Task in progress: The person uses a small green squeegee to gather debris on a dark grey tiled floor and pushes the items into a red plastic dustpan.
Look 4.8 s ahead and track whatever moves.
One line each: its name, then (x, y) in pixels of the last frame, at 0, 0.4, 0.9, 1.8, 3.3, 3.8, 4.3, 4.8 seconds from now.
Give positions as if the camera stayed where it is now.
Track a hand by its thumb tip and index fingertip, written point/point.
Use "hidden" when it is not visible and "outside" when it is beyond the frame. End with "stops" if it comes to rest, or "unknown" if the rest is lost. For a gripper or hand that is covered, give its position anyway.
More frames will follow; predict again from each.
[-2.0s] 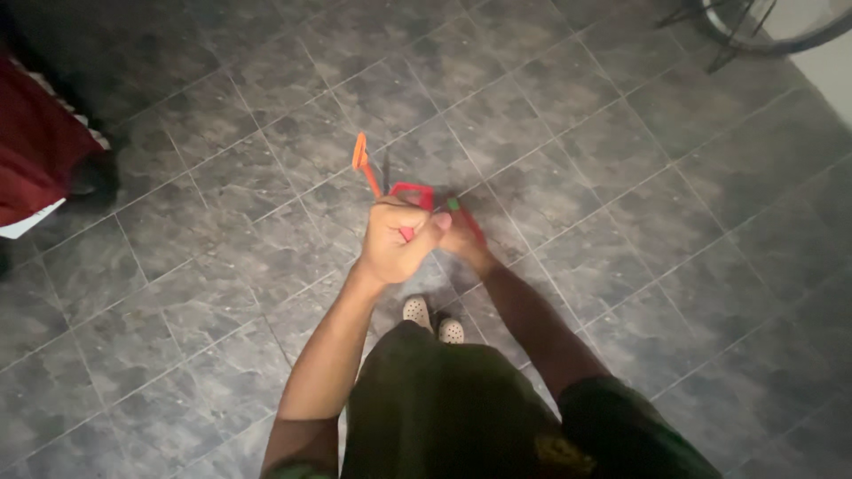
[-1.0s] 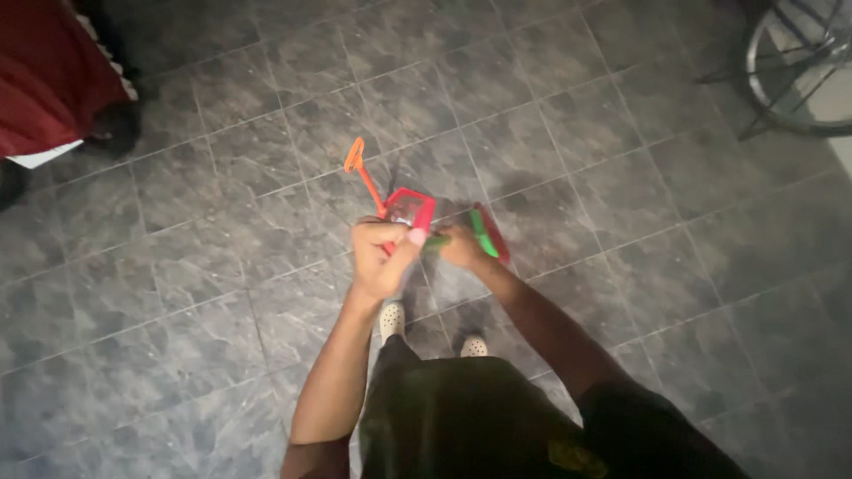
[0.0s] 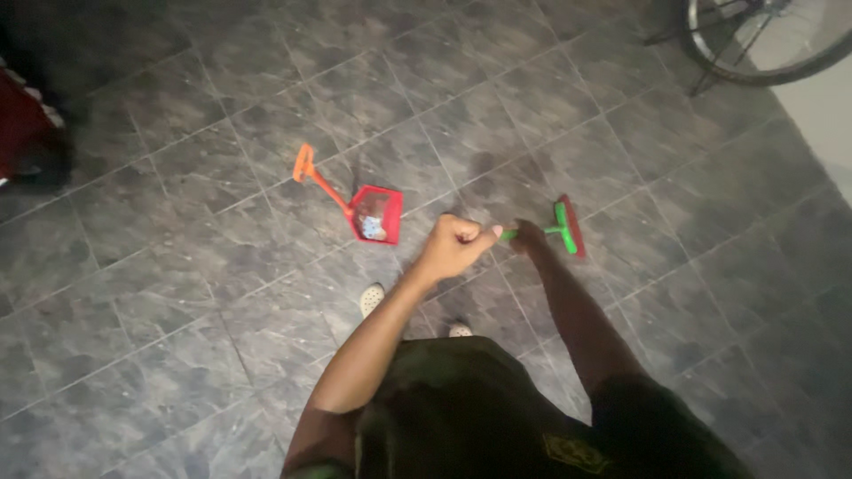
green squeegee broom with red tip: (522, 234) (426, 219) (470, 191) (502, 162) (487, 164) (470, 147) (494, 179) (468, 148)
red dustpan with orange handle: (373, 213) (373, 213) (393, 212) (383, 214) (413, 141) (459, 27) stops
left hand: (493, 231)/(454, 245) (391, 177)/(372, 213) (382, 164)/(372, 162) (387, 140)/(382, 146) (416, 92)/(420, 72) outside (447, 110)/(442, 135) (451, 91)/(430, 117)
right hand: (507, 233)/(507, 229) (418, 230)/(420, 220) (456, 192)/(465, 204) (485, 169)/(494, 175) (471, 157)/(470, 161) (462, 158)/(459, 157) (492, 194)/(497, 194) (454, 165)/(453, 152)

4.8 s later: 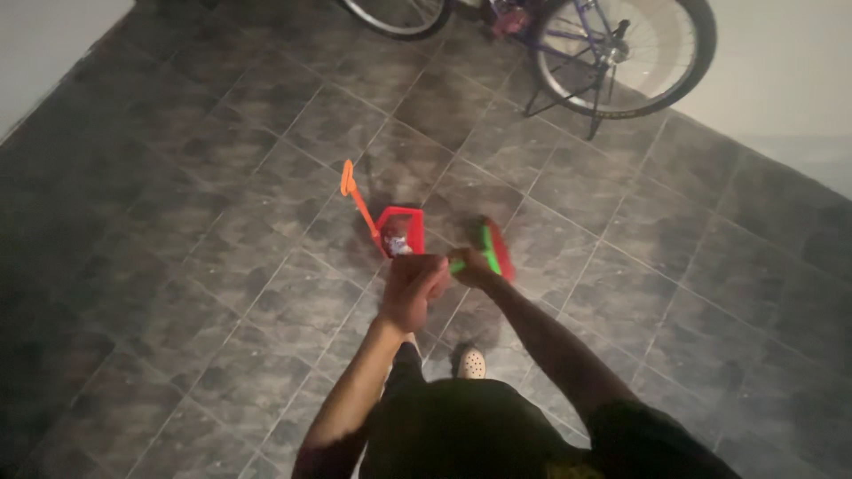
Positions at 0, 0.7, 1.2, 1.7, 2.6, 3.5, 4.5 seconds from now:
green squeegee broom with red tip: (462, 265) (503, 234) (466, 242) (442, 251) (487, 260) (540, 302) (555, 239)
red dustpan with orange handle: (397, 232) (397, 232) (397, 232) (397, 232) (397, 232) (397, 232) (450, 234)
left hand: (437, 261)/(430, 289) (457, 215)/(447, 245) (447, 222)/(441, 243) (430, 231)/(419, 241) (487, 256)/(455, 271) (542, 272)/(518, 281) (446, 198)/(430, 195)
right hand: (448, 268)/(440, 258) (490, 239)/(494, 237) (452, 253)/(448, 244) (436, 265)/(436, 256) (447, 276)/(453, 273) (525, 301)/(528, 298) (546, 253)/(550, 239)

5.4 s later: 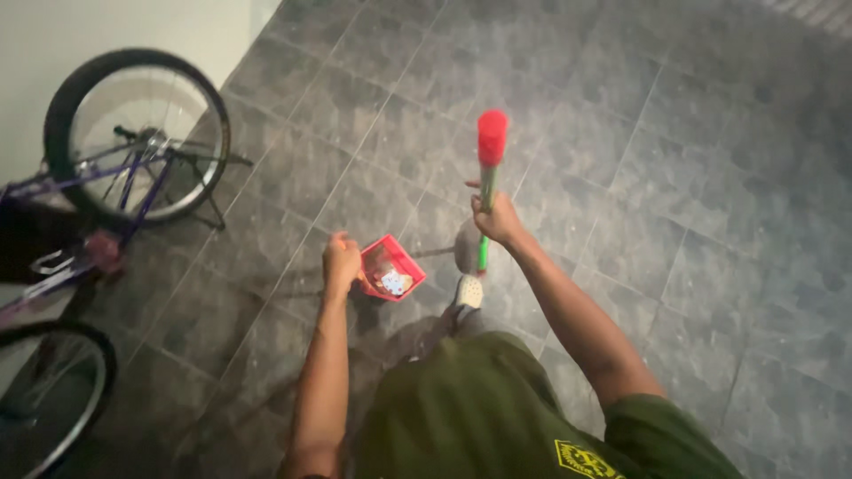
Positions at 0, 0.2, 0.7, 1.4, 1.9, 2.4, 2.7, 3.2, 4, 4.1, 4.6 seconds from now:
green squeegee broom with red tip: (487, 194) (503, 165) (489, 120) (510, 74) (492, 98) (525, 132) (552, 185) (586, 254) (611, 199) (606, 209) (614, 168)
red dustpan with orange handle: (387, 269) (400, 233) (405, 188) (414, 171) (490, 233) stops
left hand: (350, 242)/(343, 232) (342, 216)/(336, 207) (352, 189)/(348, 176) (386, 160)/(374, 154) (399, 141)/(368, 151) (537, 126)/(554, 135) (568, 201)/(576, 223) (691, 285)/(689, 304) (698, 216)/(701, 241) (729, 217)/(726, 246) (784, 163)/(757, 214)
right hand: (475, 202)/(468, 192) (484, 177)/(480, 162) (473, 133)/(467, 120) (480, 76)/(473, 89) (470, 106)/(480, 112) (498, 152)/(482, 144) (520, 195)/(511, 186) (534, 258)/(530, 254) (561, 209)/(548, 207) (552, 223)/(540, 217) (544, 185)/(537, 185)

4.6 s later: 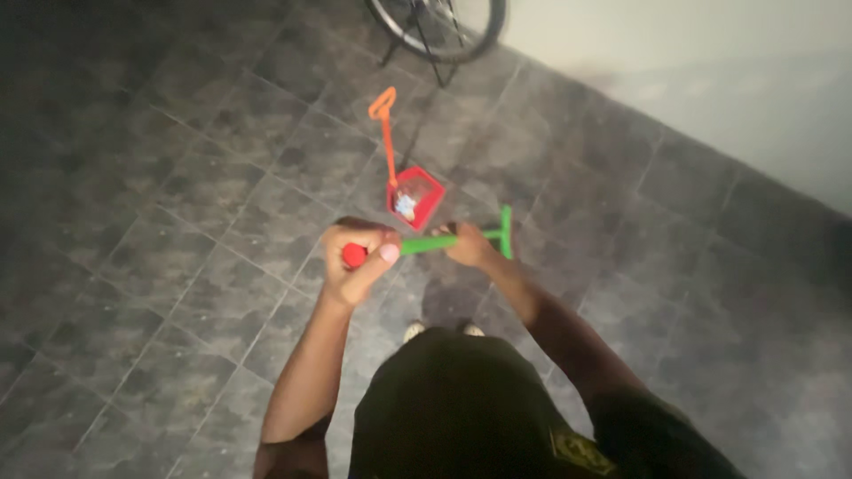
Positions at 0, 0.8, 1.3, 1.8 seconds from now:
green squeegee broom with red tip: (438, 242) (479, 203) (491, 217) (483, 198)
left hand: (395, 247)/(361, 264) (506, 155)/(474, 192) (507, 170)/(470, 199) (500, 146)/(464, 176)
right hand: (441, 241)/(440, 238) (443, 189)/(441, 183) (475, 192)/(465, 184) (470, 205)/(475, 192)

